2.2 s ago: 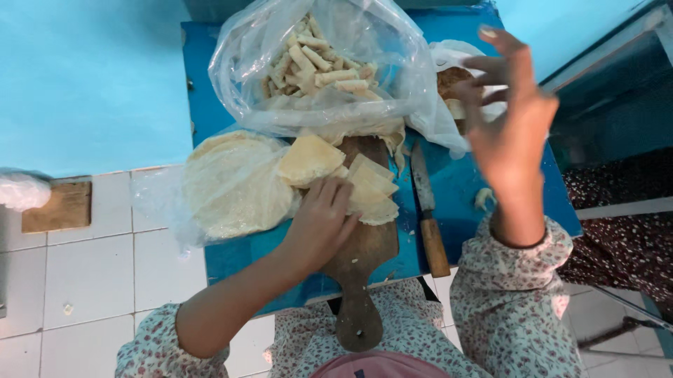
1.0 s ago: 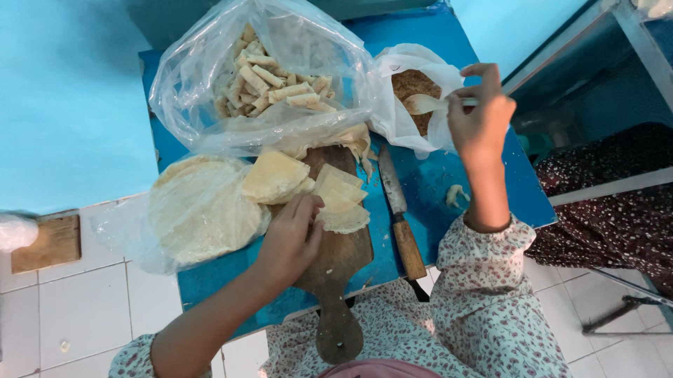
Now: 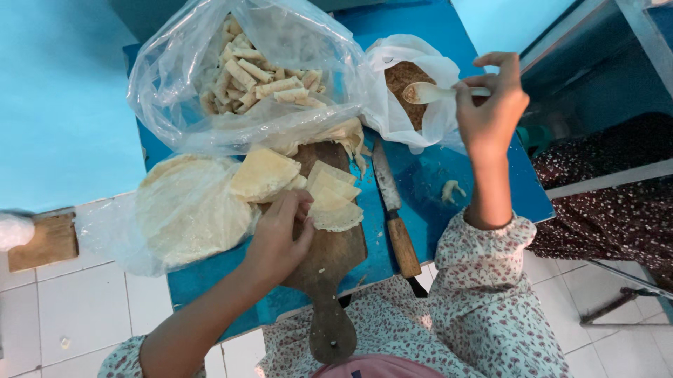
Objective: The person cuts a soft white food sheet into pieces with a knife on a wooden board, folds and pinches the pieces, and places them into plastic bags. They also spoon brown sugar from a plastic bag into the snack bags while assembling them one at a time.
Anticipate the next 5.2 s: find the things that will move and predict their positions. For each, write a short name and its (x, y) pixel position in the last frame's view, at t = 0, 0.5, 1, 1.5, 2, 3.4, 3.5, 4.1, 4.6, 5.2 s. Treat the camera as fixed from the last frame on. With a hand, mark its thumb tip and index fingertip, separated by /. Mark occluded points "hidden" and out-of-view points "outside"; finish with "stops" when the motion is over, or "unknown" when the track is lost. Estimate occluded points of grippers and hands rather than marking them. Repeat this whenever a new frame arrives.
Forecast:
small white plastic spoon: (440, 93) (348, 193) (342, 209) (421, 122) (420, 108) stops
left hand: (310, 220)/(308, 201) (309, 219)/(305, 198) (310, 217)/(304, 197) (315, 217)/(312, 199) (319, 223)/(318, 200) (313, 238)/(309, 221) (312, 235)/(311, 219) (310, 221)/(311, 212) (313, 229)/(315, 213) (307, 219)/(318, 205)
right hand: (461, 81)/(482, 64) (360, 177)/(359, 159) (368, 229)/(349, 214) (433, 121)/(442, 109) (349, 211)/(352, 182) (331, 226)/(324, 211) (330, 221)/(328, 205) (332, 215)/(330, 201) (328, 221)/(322, 202) (336, 207)/(328, 196)

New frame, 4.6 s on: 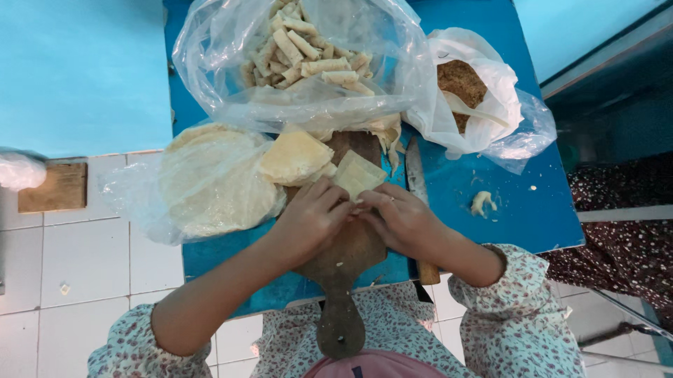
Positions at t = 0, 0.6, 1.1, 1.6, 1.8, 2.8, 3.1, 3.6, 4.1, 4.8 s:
small white plastic spoon: (470, 111) (470, 111) (470, 111) (470, 111) (470, 111) (470, 111) (470, 111) (470, 111) (470, 111) (490, 102)
pale triangular pastry wrapper: (356, 205) (361, 201) (358, 200) (362, 201) (361, 201) (338, 191) (345, 199) (367, 226) hidden hidden
left hand: (345, 223)/(350, 207) (340, 212)/(354, 199) (348, 215)/(351, 199) (349, 217)/(354, 204) (351, 215)/(355, 202) (318, 196)/(325, 173) (331, 208)/(338, 187) (341, 235)/(361, 218) (326, 115)/(349, 71) (332, 202)/(334, 180)
right hand: (362, 218)/(362, 197) (373, 204)/(369, 192) (369, 212)/(364, 200) (370, 212)/(367, 194) (369, 212)/(371, 198) (362, 202)/(347, 179) (366, 204)/(381, 156) (376, 211)/(382, 150) (482, 122)/(505, 95) (517, 93)/(539, 79)

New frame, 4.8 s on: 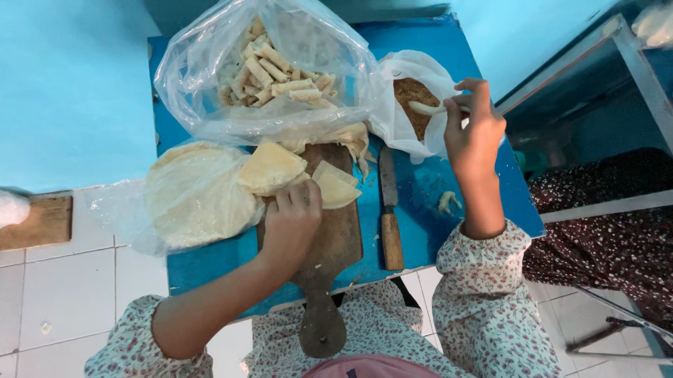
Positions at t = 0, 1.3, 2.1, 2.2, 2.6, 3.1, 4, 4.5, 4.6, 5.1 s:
small white plastic spoon: (436, 109) (421, 126) (345, 185) (345, 186) (418, 130) (415, 119) stops
left hand: (303, 204)/(303, 183) (312, 198)/(308, 187) (313, 189)/(304, 180) (312, 189)/(304, 179) (323, 192)/(317, 184) (321, 197)/(325, 181) (320, 201)/(320, 193) (314, 206)/(320, 191) stops
right hand: (450, 98)/(462, 86) (439, 120)/(462, 101) (366, 191)/(358, 184) (370, 198)/(360, 188) (434, 119)/(444, 115) (346, 187)/(354, 166) (337, 203)/(334, 183) (334, 197)/(334, 181) (336, 201)/(334, 183) (335, 188)/(340, 169)

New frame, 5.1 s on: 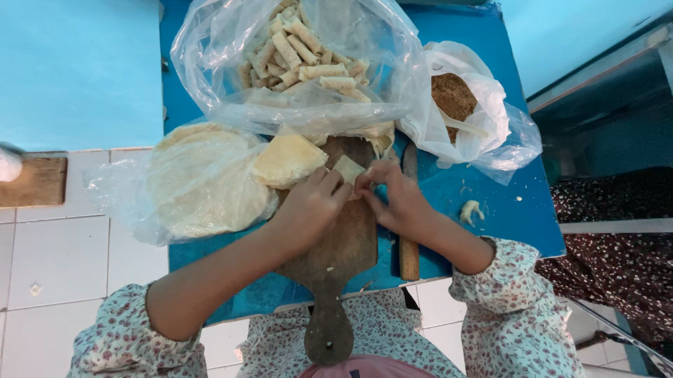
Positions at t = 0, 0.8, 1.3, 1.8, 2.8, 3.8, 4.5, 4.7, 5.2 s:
small white plastic spoon: (459, 125) (459, 125) (459, 125) (459, 125) (459, 125) (470, 125) (479, 117) (482, 115) (483, 112)
pale triangular pastry wrapper: (353, 194) (353, 191) (355, 185) (346, 187) (366, 202) hidden hidden hidden hidden
left hand: (335, 207)/(346, 191) (333, 205)/(344, 195) (342, 201)/(343, 187) (331, 193)/(338, 170) (342, 210)/(359, 194) (327, 204)/(329, 180) stops
right hand: (361, 192)/(370, 172) (362, 199)/(370, 178) (365, 189)/(362, 176) (362, 197)/(351, 179) (374, 193)/(379, 145) (474, 135)/(488, 115) (497, 116)/(506, 104) (512, 111)/(526, 97) (512, 107)/(530, 94)

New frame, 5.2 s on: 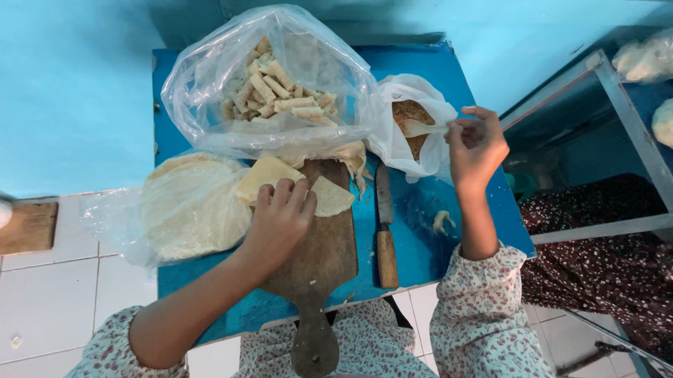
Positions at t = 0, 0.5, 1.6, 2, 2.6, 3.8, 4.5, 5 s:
small white plastic spoon: (433, 129) (432, 126) (346, 193) (389, 165) (416, 143) stops
pale triangular pastry wrapper: (331, 197) (331, 197) (332, 199) (332, 199) (331, 199) (339, 214) (337, 210) (334, 210)
left hand: (303, 214)/(304, 195) (301, 213)/(302, 196) (295, 209)/(300, 193) (296, 207)/(300, 190) (295, 208)/(298, 192) (317, 208)/(316, 195) (326, 225)/(331, 207) (327, 227)/(332, 206)
right hand: (453, 122)/(465, 111) (469, 122)/(488, 108) (371, 199)/(370, 194) (410, 165)/(422, 163) (342, 195)/(350, 177) (351, 205)/(356, 174) (341, 217)/(345, 193) (340, 217)/(348, 196)

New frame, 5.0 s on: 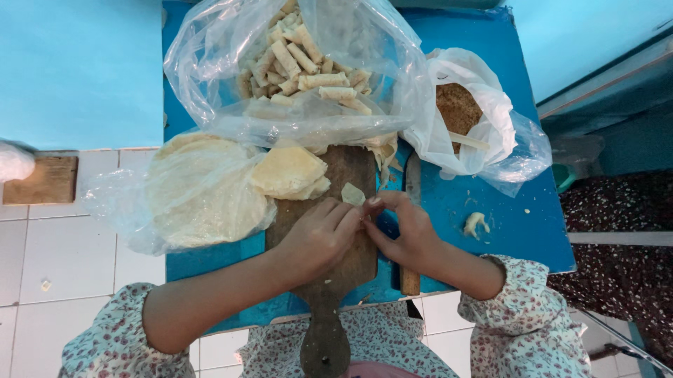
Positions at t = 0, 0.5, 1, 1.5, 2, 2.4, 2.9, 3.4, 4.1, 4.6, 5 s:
pale triangular pastry wrapper: (355, 201) (356, 202) (358, 207) (356, 206) (353, 201) (353, 201) (354, 202) (351, 196) (351, 196) (351, 194) (342, 185)
left hand: (350, 235)/(359, 213) (348, 236)/(357, 216) (347, 245)/(354, 218) (336, 238)/(351, 215) (348, 228)/(353, 216) (341, 221)/(347, 208) (339, 228)/(343, 211) (343, 219)/(349, 204) (341, 214)/(348, 198) (338, 216)/(340, 201) (313, 188)/(321, 159)
right hand: (365, 222)/(377, 202) (369, 222)/(383, 193) (375, 235)/(382, 194) (369, 234)/(371, 213) (367, 216)/(373, 186) (365, 214)/(369, 180) (366, 226)/(364, 209) (363, 212)/(364, 198) (361, 209)/(359, 197) (361, 217)/(360, 208) (357, 208)/(348, 175)

